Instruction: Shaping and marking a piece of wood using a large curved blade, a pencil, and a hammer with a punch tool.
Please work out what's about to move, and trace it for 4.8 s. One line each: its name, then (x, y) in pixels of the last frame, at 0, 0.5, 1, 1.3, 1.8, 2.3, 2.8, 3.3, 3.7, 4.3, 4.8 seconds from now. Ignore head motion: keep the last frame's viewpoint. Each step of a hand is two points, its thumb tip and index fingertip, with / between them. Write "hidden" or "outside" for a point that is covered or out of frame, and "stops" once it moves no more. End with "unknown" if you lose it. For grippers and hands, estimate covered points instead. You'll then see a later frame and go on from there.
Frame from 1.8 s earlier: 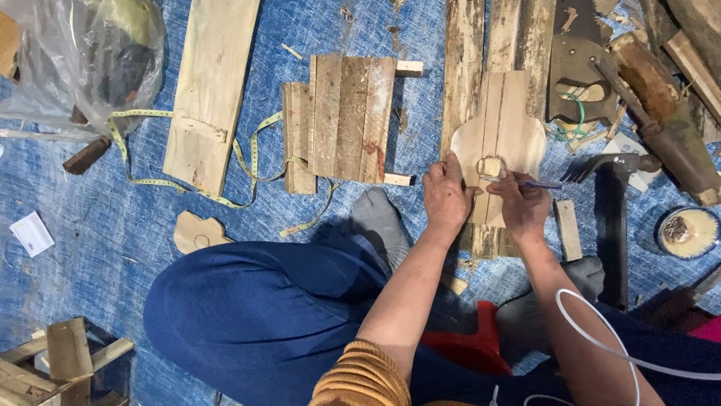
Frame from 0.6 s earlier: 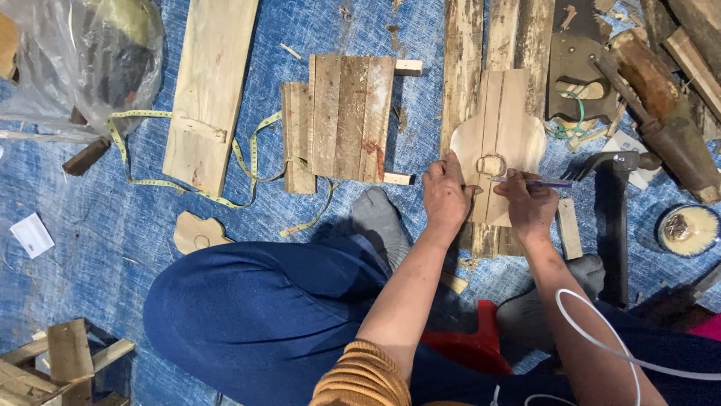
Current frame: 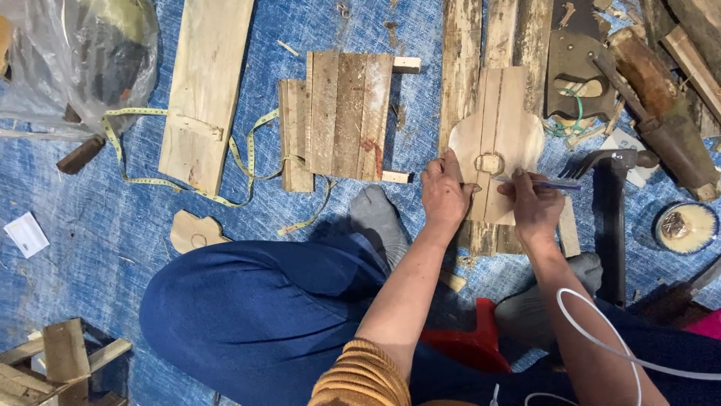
blue ballpoint pen: (542, 183) (536, 182) (526, 183) (532, 183) (532, 184) (533, 183) (529, 182) (544, 185) (533, 183) (552, 152) (562, 163)
right hand: (520, 172)/(516, 179) (515, 170)/(513, 176) (503, 170)/(502, 176) (513, 171)/(510, 179) (509, 170)/(507, 177) (512, 171)/(508, 178) (510, 172)/(502, 180) (521, 176)/(518, 178) (500, 181)/(504, 181) (547, 149)/(532, 146) (554, 159)/(549, 166)

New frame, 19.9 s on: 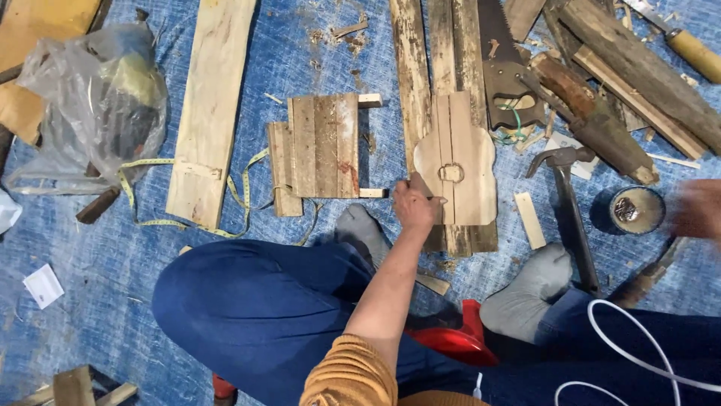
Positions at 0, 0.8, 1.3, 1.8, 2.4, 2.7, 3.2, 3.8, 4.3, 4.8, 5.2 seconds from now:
wooden-handled chisel punch: (581, 126) (581, 126) (581, 126) (581, 126) (581, 126) (586, 145) (495, 216) (469, 245) (458, 230) (455, 224) (454, 223)
left hand: (442, 198)/(416, 175) (447, 202)/(419, 175) (432, 192)/(413, 173) (434, 181)/(419, 149) (373, 199)/(370, 156) (380, 196)/(377, 156) (471, 228)/(477, 223) (484, 232)/(485, 245) (473, 220)/(480, 221) (469, 215)/(474, 221) (469, 215)/(473, 220)
right hand: (664, 189)/(651, 183) (480, 220)/(487, 201) (611, 185)/(606, 183) (625, 190)/(624, 202) (579, 153)/(585, 145) (577, 161)/(594, 149) (520, 244)/(510, 212) (498, 322)/(484, 273) (473, 292)/(466, 264) (470, 285)/(459, 255) (469, 285)/(458, 255)

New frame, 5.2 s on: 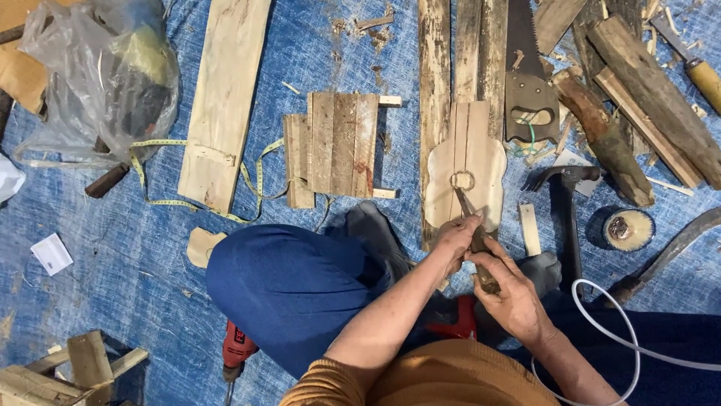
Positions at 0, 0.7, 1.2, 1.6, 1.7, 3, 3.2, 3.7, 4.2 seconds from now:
wooden-handled chisel punch: (478, 238) (473, 233) (472, 231) (469, 226) (468, 220) (492, 211) (492, 211) (493, 210) (468, 198)
left hand: (480, 216)/(483, 220) (475, 214)/(479, 214) (476, 213)/(482, 214) (481, 199)/(480, 220) (476, 197)/(475, 217) (467, 208)/(483, 156) (478, 204)/(485, 168) (493, 203)/(493, 169) (475, 203)/(476, 192)
right hand: (477, 289)/(470, 260) (478, 283)/(468, 255) (478, 281)/(470, 253) (468, 255)/(463, 234) (467, 246)/(458, 226) (475, 214)/(486, 172) (480, 201)/(474, 174) (470, 201)/(467, 192) (571, 198)/(585, 192)

